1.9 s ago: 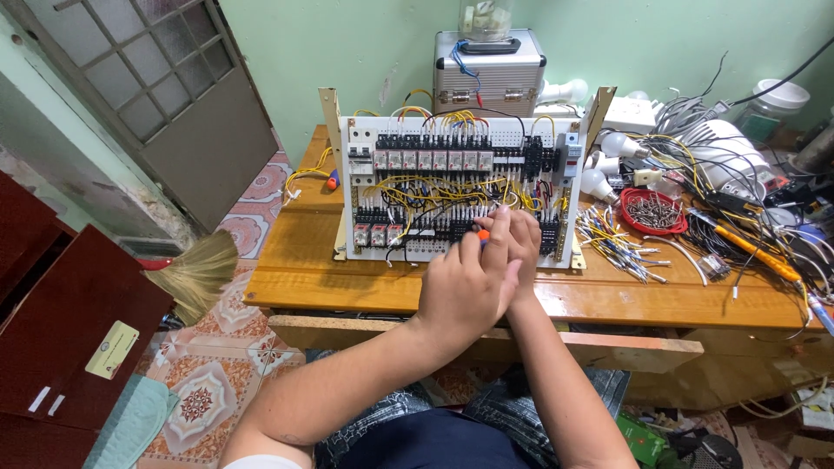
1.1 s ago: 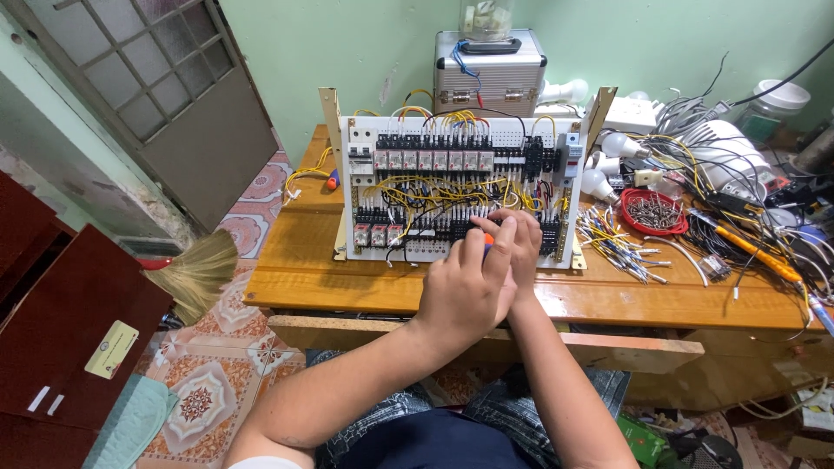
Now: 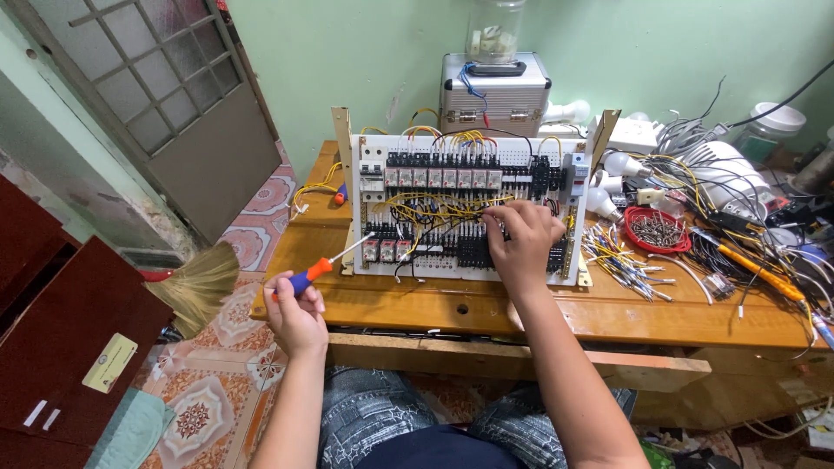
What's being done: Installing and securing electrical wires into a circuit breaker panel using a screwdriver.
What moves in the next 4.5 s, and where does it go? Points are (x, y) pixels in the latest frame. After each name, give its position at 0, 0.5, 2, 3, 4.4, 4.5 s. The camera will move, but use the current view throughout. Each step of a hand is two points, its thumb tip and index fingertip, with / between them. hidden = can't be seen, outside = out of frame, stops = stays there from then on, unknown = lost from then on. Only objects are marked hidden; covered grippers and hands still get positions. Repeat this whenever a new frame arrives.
orange and blue screwdriver: (319, 268) (318, 288) (336, 310) stops
long black wire: (446, 224) (456, 219) (616, 109) (688, 266) hidden hidden
left hand: (276, 280)/(283, 275) (270, 289)/(281, 275) (297, 288)/(311, 276) (300, 293)/(312, 280) stops
right hand: (482, 213)/(486, 210) (510, 214)/(507, 209) (669, 151)/(667, 143) (675, 274)/(675, 269) (679, 252)/(680, 249) (678, 254)/(681, 251)

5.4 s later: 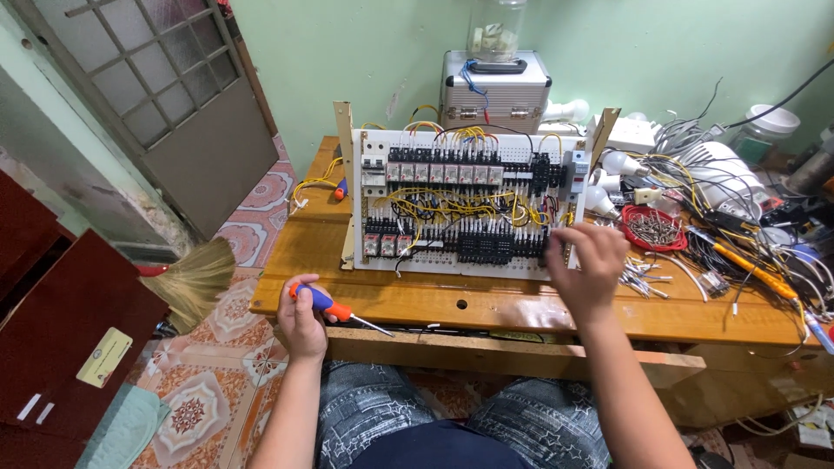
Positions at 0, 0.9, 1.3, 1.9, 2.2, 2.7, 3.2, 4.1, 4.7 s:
orange and blue screwdriver: (339, 311) (453, 262) (474, 253) (494, 248) (507, 264) (497, 256) (486, 247) (383, 323) (392, 363)
black wire with white ends: (407, 254) (456, 239) (461, 236) (466, 239) (461, 239) (449, 239) (461, 221) (458, 333) (479, 335)
left hand: (302, 288)/(313, 277) (457, 291)/(443, 265) (483, 284)/(476, 259) (506, 261)/(515, 264) (523, 285)/(535, 236) (515, 282)/(524, 231) (512, 263)/(508, 216) (407, 312)/(415, 291) (418, 354)/(431, 327)
right hand: (554, 235)/(553, 231) (484, 209)/(485, 208) (486, 209)/(487, 209) (483, 212)/(486, 209) (484, 212)/(485, 210) (484, 210)/(485, 210) (482, 201)/(479, 199) (485, 335)/(482, 324) (527, 338)/(523, 327)

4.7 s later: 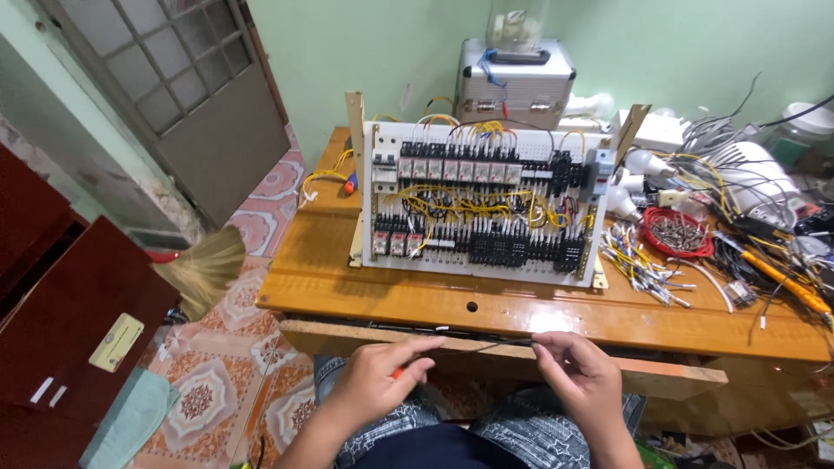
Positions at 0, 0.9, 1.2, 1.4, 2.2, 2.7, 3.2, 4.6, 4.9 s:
orange and blue screwdriver: (397, 373) hidden hidden hidden (344, 357) (371, 367) (437, 292) (478, 269) (494, 255)
black wire with white ends: (489, 345) (476, 380) (474, 419) (489, 427) (747, 290) hidden hidden hidden hidden
left hand: (425, 365)/(440, 337) (398, 383)/(410, 382) (398, 390)/(407, 386) (403, 456)/(416, 447) (348, 369)/(349, 302) (362, 353)/(350, 296) (438, 307)/(424, 284) (476, 297)/(498, 284) (514, 286)/(535, 258)
right hand: (539, 353)/(536, 340) (541, 387)/(535, 375) (541, 449)/(533, 442) (554, 410)/(551, 404) (764, 287)/(763, 290) (695, 283)/(695, 283) (536, 254)/(541, 246) (494, 224)/(489, 223) (487, 224)/(491, 222)

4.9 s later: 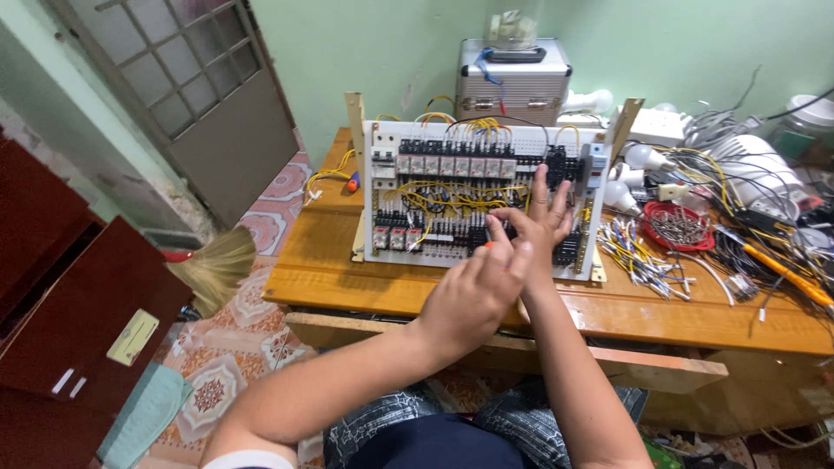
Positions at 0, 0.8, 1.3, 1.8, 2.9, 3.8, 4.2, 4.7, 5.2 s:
orange and blue screwdriver: (489, 244) (495, 250) (494, 250) (496, 250) (496, 252) (481, 245) (468, 250) (465, 250) (456, 247)
short black wire: hidden hidden hidden hidden hidden hidden hidden (496, 220) (484, 238)
left hand: (509, 273)/(528, 245) (498, 268)/(520, 244) (516, 275)/(525, 254) (506, 263)/(516, 246) (511, 270)/(531, 232) (501, 261)/(498, 235) (479, 269)/(461, 251) (474, 268)/(459, 254) (455, 261)/(442, 254)
right hand: (486, 217)/(490, 215) (486, 215)/(493, 216) (486, 216)/(491, 217) (485, 214)/(491, 216) (488, 213)/(492, 216) (486, 214)/(493, 218) (488, 210)/(494, 216) (490, 205)/(496, 212) (482, 241)/(491, 246)

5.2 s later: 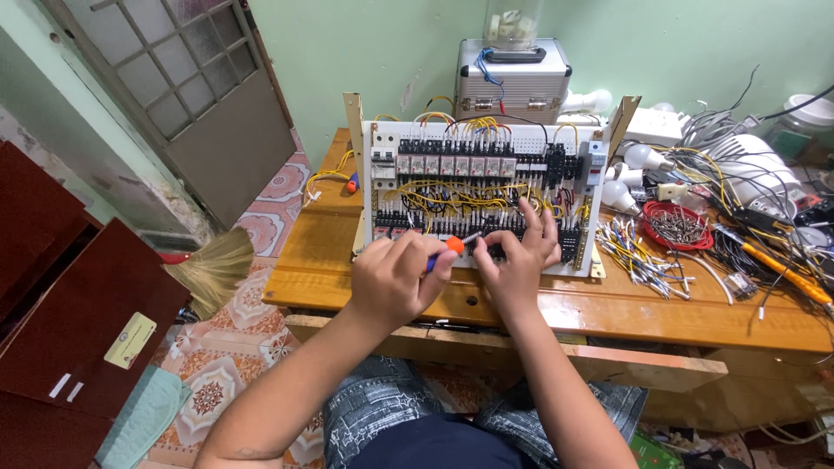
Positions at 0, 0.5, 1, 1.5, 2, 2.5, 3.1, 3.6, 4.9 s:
orange and blue screwdriver: (453, 245) (469, 197) hidden hidden hidden hidden (398, 275) (439, 305) (450, 387)
short black wire: (481, 236) (482, 245) (484, 243) hidden hidden hidden (497, 245) (478, 295) (656, 258)
left hand: (452, 259)/(440, 252) (473, 209)/(458, 201) (493, 197)/(477, 193) (499, 190)/(514, 168) (509, 191)/(512, 156) (500, 193)/(510, 157) (411, 269)/(427, 256) (473, 294)/(476, 288) (454, 349)/(466, 323)
right hand: (479, 239)/(488, 244) (484, 252)/(492, 256) (480, 257)/(489, 235) (477, 257)/(486, 233) (479, 256)/(487, 236) (483, 256)/(488, 241) (503, 271)/(506, 260) (492, 311)/(492, 302) (660, 263)/(667, 263)

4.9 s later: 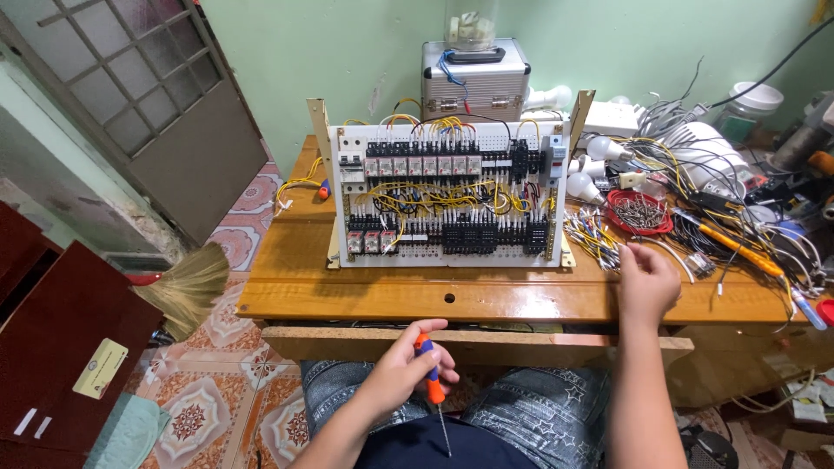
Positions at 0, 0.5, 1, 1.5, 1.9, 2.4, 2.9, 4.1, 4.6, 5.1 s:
orange and blue screwdriver: (434, 390) (430, 391) (327, 235) (326, 213) (341, 200) (353, 188) hidden (358, 195) (343, 193) (384, 328)
yellow wire with white ends: (400, 227) (400, 227) (400, 227) (385, 208) (373, 213) (375, 218) hidden (383, 223) (399, 215) (423, 359)
left hand: (435, 351)/(446, 324) (424, 375)/(435, 325) (323, 235)/(294, 219) (325, 220)/(301, 212) (347, 206)/(334, 198) (358, 194)/(355, 174) (371, 193)/(356, 139) (358, 199)/(354, 150) (350, 198)/(332, 154) (421, 337)/(415, 297)
right hand: (627, 249)/(633, 248) (620, 232)/(626, 235) (416, 248)/(410, 232) (406, 224)/(399, 221) (389, 248)/(382, 245) (389, 252)/(383, 247) (387, 252)/(383, 249) (394, 247)/(386, 243) (435, 233)/(425, 227) (425, 331)/(418, 321)

